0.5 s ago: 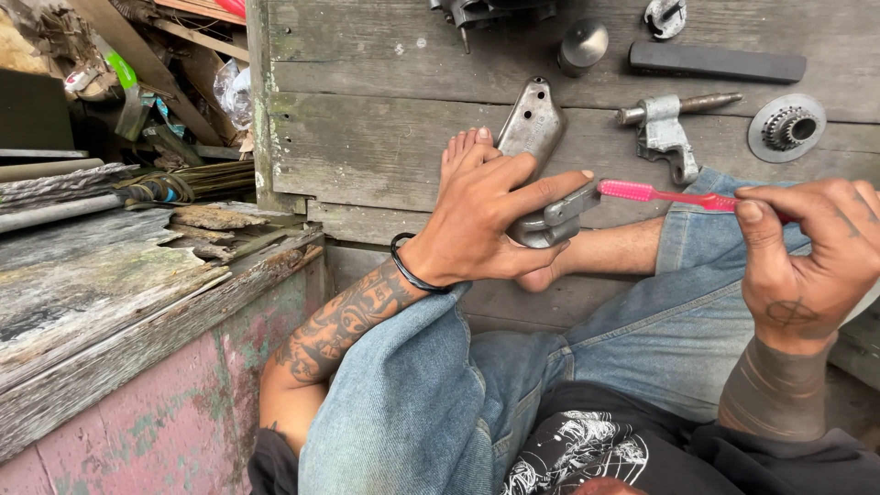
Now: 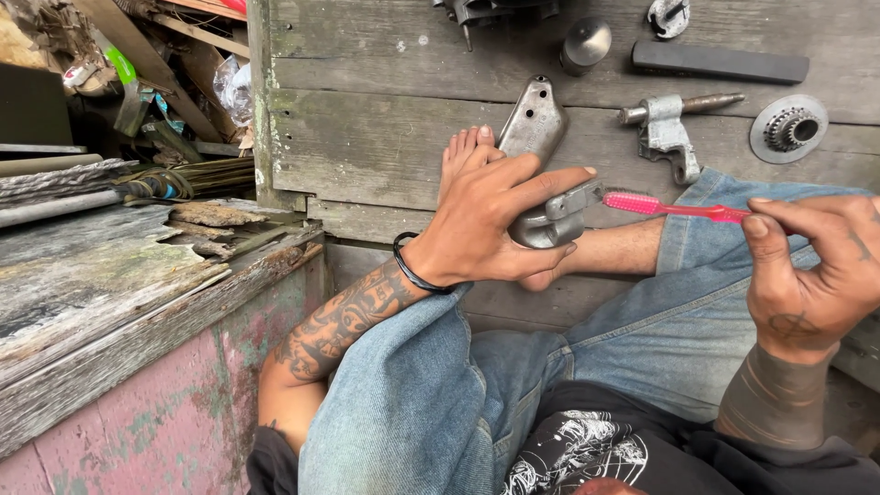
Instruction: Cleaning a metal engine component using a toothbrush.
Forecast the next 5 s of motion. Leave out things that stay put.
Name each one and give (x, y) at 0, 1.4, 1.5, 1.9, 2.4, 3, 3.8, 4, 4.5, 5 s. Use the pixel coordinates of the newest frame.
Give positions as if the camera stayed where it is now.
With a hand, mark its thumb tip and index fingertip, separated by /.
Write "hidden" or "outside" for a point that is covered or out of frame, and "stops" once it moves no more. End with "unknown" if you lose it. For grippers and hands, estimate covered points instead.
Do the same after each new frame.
pink toothbrush: (690, 210) (687, 223) (687, 224) (692, 226) (695, 221) (786, 155) (690, 123) (624, 182) (622, 185) (610, 187)
grey cast metal engine housing: (555, 219) (559, 215) (559, 217) (563, 221) (565, 225) (544, 199) (513, 186) (511, 193) (507, 189) (491, 183)
left hand: (573, 239)/(589, 175) (548, 229)/(589, 168) (549, 230)/(589, 170) (557, 232)/(594, 176) (566, 233)/(598, 183) (565, 242)/(575, 156) (487, 132)/(554, 164) (492, 132)/(536, 189) (501, 134)/(521, 187) (478, 127)/(573, 145)
right hand: (752, 206)/(758, 202) (764, 225)/(780, 214) (766, 227)/(783, 215) (772, 226)/(786, 210) (772, 220)/(781, 208) (843, 166)/(819, 172) (715, 152)/(729, 142) (678, 183)/(695, 171) (675, 187)/(686, 178) (658, 192)/(670, 183)

